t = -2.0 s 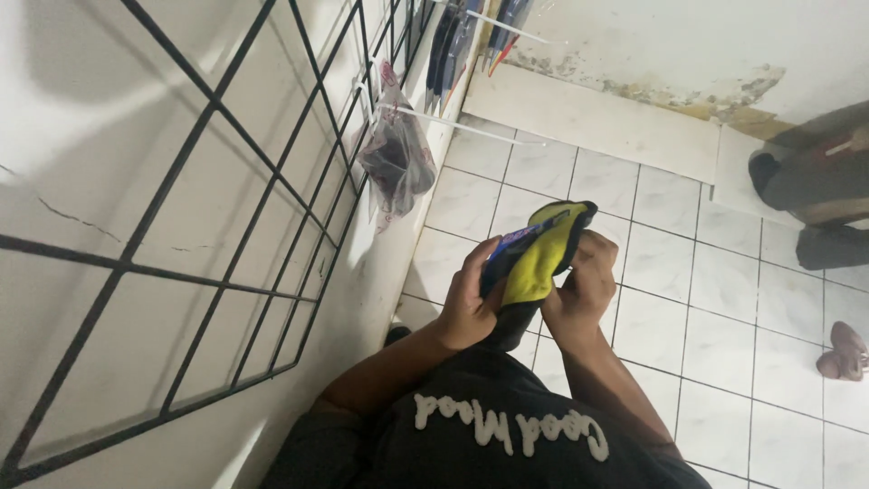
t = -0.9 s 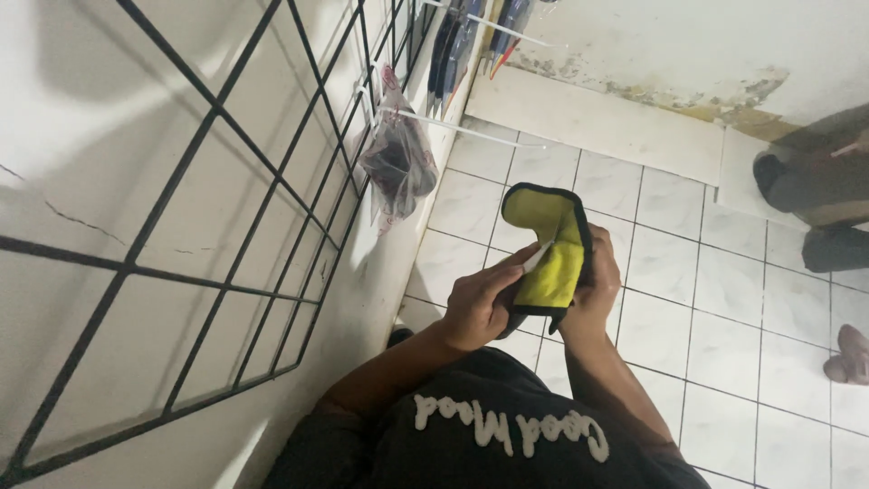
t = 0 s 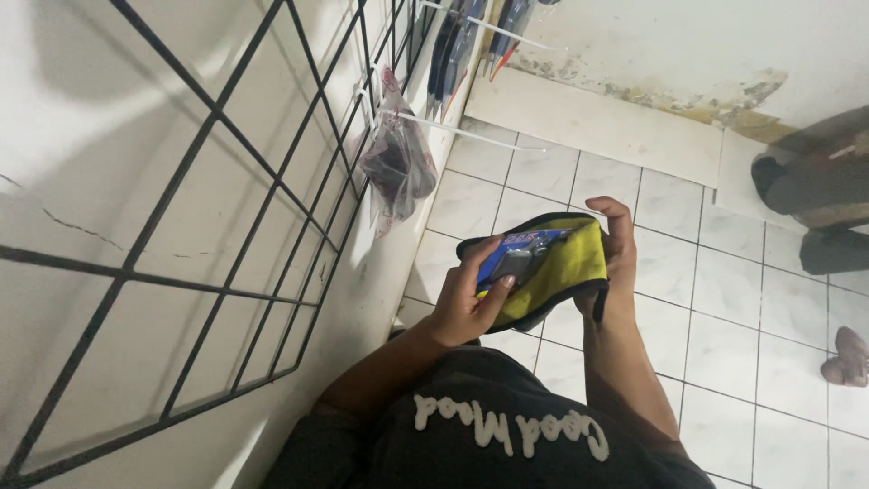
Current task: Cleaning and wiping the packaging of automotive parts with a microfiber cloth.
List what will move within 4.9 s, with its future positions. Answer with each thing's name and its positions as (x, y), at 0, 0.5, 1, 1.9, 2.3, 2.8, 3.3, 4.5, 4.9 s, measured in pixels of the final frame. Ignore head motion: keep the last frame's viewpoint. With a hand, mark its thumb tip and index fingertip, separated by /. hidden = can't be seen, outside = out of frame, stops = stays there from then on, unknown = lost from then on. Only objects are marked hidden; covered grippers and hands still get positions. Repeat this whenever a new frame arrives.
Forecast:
yellow and gray microfiber cloth: (561, 269) (560, 267) (561, 265) (565, 265) (568, 267) (572, 267) (576, 273) (564, 281) (568, 286)
left hand: (514, 281)/(501, 236) (514, 280)/(503, 234) (516, 282)/(505, 237) (518, 279)/(509, 236) (520, 282)/(512, 236) (513, 281)/(514, 239) (506, 280)/(522, 245) (508, 290)/(528, 250) (511, 290)/(524, 244)
right hand: (558, 257)/(590, 206) (563, 263)/(587, 206) (586, 288)/(596, 205) (599, 284)/(599, 199) (570, 261)/(589, 201) (586, 275)/(588, 206) (581, 277)/(574, 213) (566, 284)/(578, 218) (572, 280)/(582, 218)

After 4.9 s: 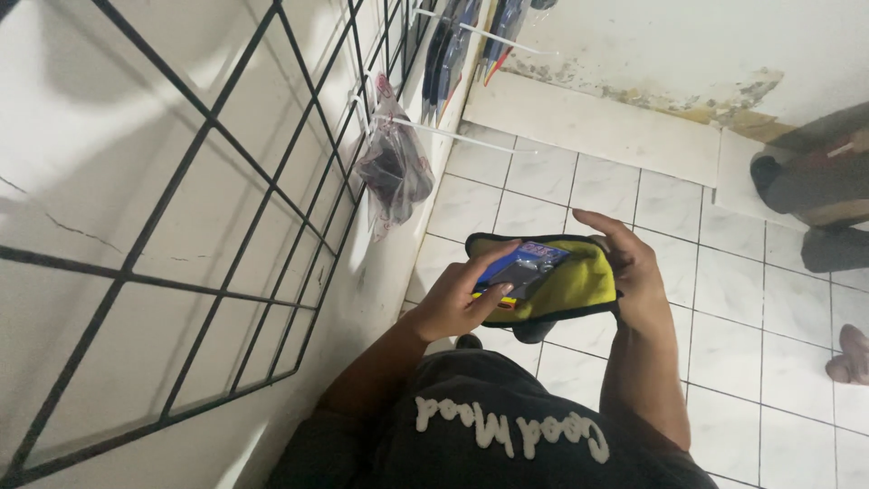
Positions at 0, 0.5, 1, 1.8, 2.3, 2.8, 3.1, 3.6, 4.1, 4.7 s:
blue brake pad package: (519, 270) (516, 269) (518, 262) (506, 247) (500, 234) (528, 238) (522, 236) (525, 236) (528, 240) (521, 244)
yellow and gray microfiber cloth: (565, 283) (563, 277) (568, 268) (537, 281) (522, 290) (523, 287) (526, 287) (525, 287) (526, 293) (526, 296)
left hand: (508, 288)/(520, 242) (507, 284)/(510, 241) (507, 280)/(498, 237) (492, 269)/(470, 216) (488, 253)/(458, 200) (472, 267)/(489, 214) (463, 266)/(492, 208) (463, 273)/(494, 214) (456, 271)/(501, 218) (437, 269)/(497, 230)
right hand: (568, 277)/(577, 215) (561, 262)/(587, 220) (559, 248)/(587, 226) (548, 258)/(559, 247) (522, 275)/(546, 259) (508, 278)/(576, 223) (514, 278)/(576, 209) (509, 280)/(575, 204) (510, 287)/(574, 212) (515, 294)/(580, 229)

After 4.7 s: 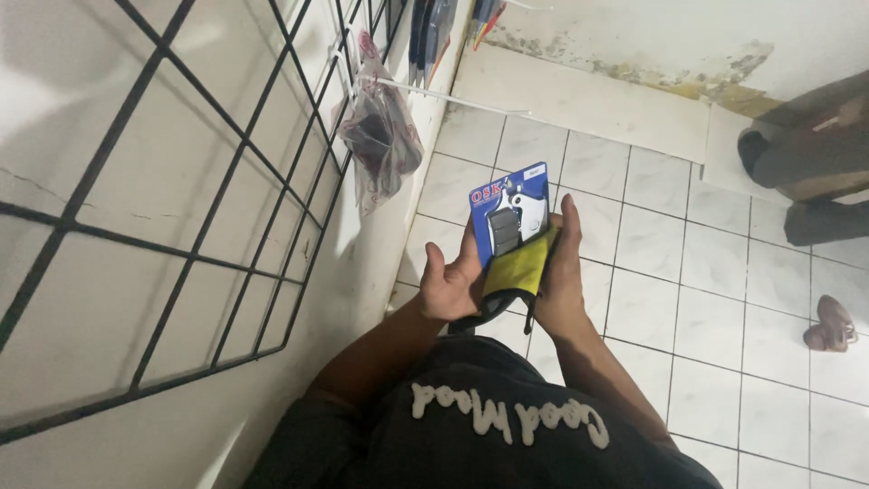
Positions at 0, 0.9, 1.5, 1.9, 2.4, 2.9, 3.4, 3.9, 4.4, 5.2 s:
blue brake pad package: (512, 219) (517, 221) (518, 205) (524, 211) (536, 221) (522, 234) (519, 241) (525, 228) (511, 232) (523, 218)
yellow and gray microfiber cloth: (517, 272) (530, 277) (539, 262) (536, 256) (539, 262) (526, 265) (519, 272) (525, 259) (512, 265) (527, 249)
left hand: (426, 244)/(488, 204) (498, 289)/(497, 199) (491, 246)/(485, 183) (498, 249)/(488, 181) (510, 282)/(493, 206) (503, 259)/(501, 242) (510, 259)/(495, 266) (507, 260)/(511, 241) (504, 249)/(495, 244) (512, 261)/(512, 215)
right hand: (506, 271)/(572, 203) (523, 273)/(588, 203) (539, 261)/(584, 199) (530, 253)/(593, 182) (537, 245)/(607, 182) (527, 267)/(589, 194) (528, 264)/(585, 195) (534, 255)/(598, 188) (522, 250)/(561, 197) (544, 236)/(599, 177)

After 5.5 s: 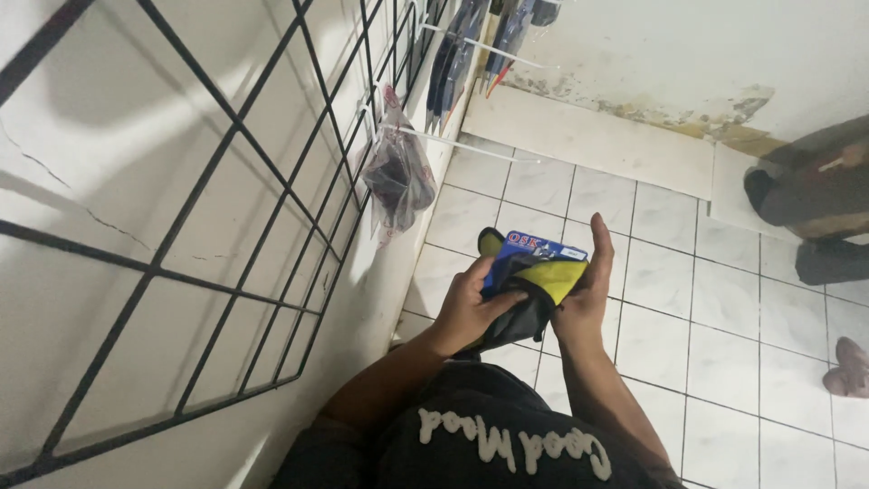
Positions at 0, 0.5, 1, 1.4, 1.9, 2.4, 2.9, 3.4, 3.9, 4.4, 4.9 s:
blue brake pad package: (530, 257) (536, 257) (537, 253) (535, 250) (528, 248) (517, 243) (498, 236) (497, 233) (496, 229) (483, 232) (484, 231)
yellow and gray microfiber cloth: (536, 289) (545, 285) (537, 293) (529, 293) (523, 288) (525, 275) (533, 262) (534, 259) (517, 273) (525, 265) (528, 264)
left hand: (522, 299)/(517, 261) (518, 298)/(506, 234) (516, 298)/(506, 235) (502, 284)/(513, 248) (496, 273)/(506, 246) (497, 278)/(499, 227) (462, 267)/(511, 240) (442, 283)/(496, 271) (431, 279)/(475, 236) (430, 284)/(483, 262) (441, 296)/(488, 274)
right hand: (541, 281)/(607, 223) (547, 285)/(596, 215) (538, 292)/(596, 231) (540, 292)/(562, 244) (522, 290)/(546, 236) (500, 300)/(543, 236) (518, 280)/(510, 232) (500, 292)/(478, 253) (509, 297)/(503, 248) (500, 304)/(477, 264) (499, 302)/(474, 264)

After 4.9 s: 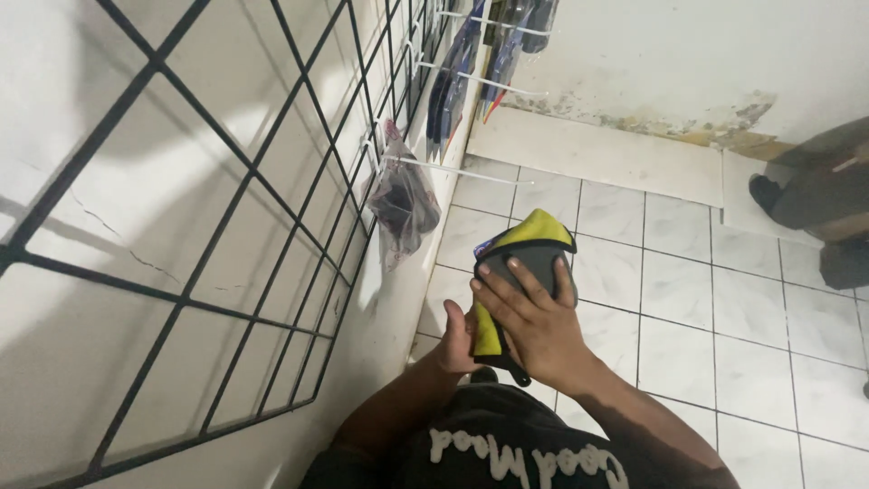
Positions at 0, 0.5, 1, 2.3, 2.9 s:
blue brake pad package: (483, 250) (496, 267) (486, 265) (478, 251) (494, 261)
yellow and gray microfiber cloth: (523, 280) (512, 294) (549, 301) (518, 300) (539, 303)
left hand: (447, 317)/(492, 292) (460, 310)/(495, 273) (450, 287)/(479, 250) (414, 296)/(455, 244) (529, 321)/(481, 254)
right hand: (498, 319)/(471, 283) (511, 313)/(527, 230) (572, 283)/(566, 264) (522, 310)/(504, 275) (536, 283)/(530, 251)

